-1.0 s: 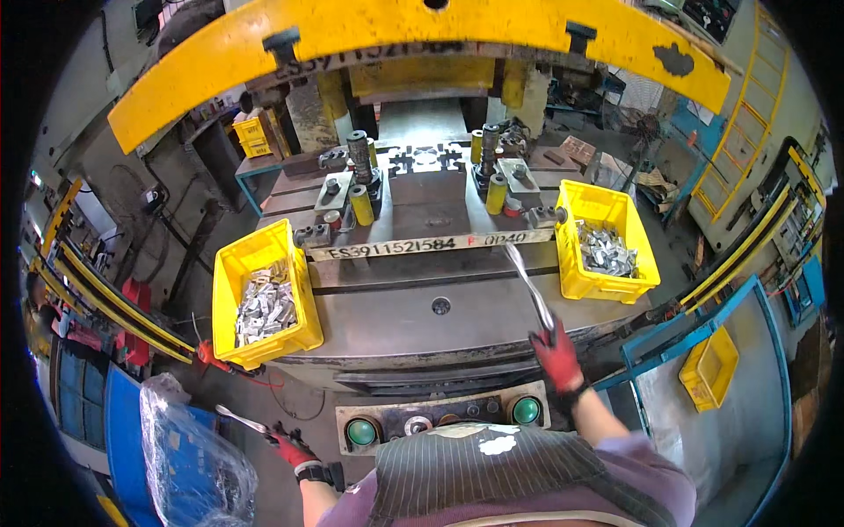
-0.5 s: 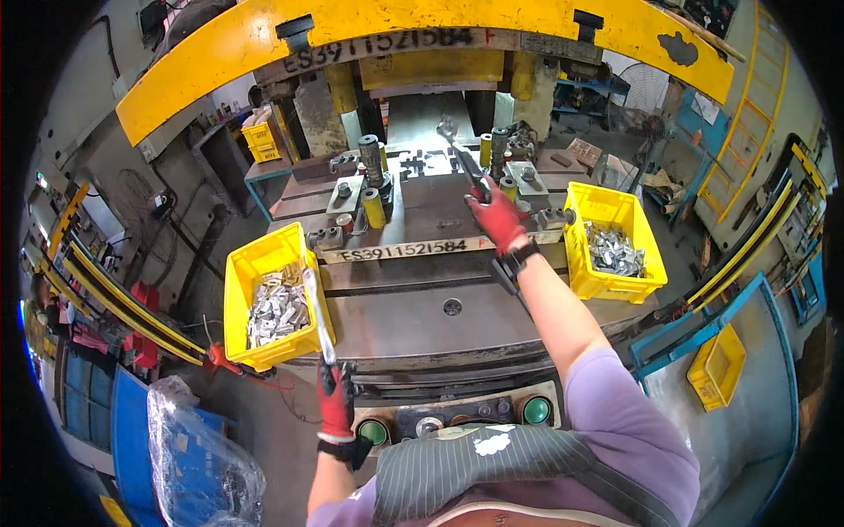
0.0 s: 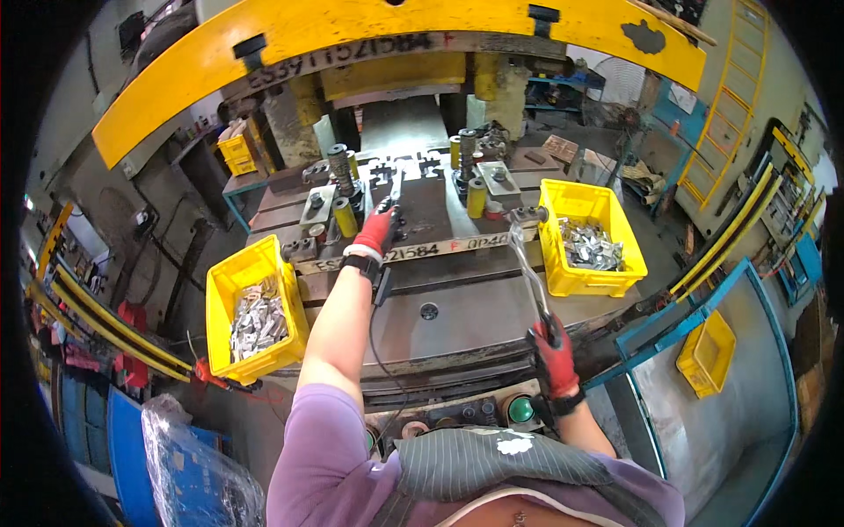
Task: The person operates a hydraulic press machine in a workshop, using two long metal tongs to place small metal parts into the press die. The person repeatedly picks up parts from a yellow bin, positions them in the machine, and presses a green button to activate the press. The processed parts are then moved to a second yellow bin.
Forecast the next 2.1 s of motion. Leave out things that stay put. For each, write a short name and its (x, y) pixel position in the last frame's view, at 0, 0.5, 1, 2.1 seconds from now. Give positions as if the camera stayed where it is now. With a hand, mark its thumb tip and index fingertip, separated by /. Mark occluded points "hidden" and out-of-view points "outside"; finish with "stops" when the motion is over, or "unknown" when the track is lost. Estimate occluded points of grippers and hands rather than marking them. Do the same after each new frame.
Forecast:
long metal tongs: (394, 192) (394, 186) (239, 315) (268, 345)
long metal tongs: (531, 279) (606, 270) (612, 285) (535, 301)
small stamped metal part: (516, 233) (606, 230) (613, 252) hidden
small stamped metal part: (398, 166) (411, 136) (216, 271) hidden
left hand: (399, 205)/(400, 204) (386, 232)/(391, 230) (270, 366)/(266, 354) (278, 367)/(289, 355)
right hand: (538, 335)/(549, 315) (596, 309)/(606, 299) (599, 315)/(604, 309) (535, 350)/(545, 335)

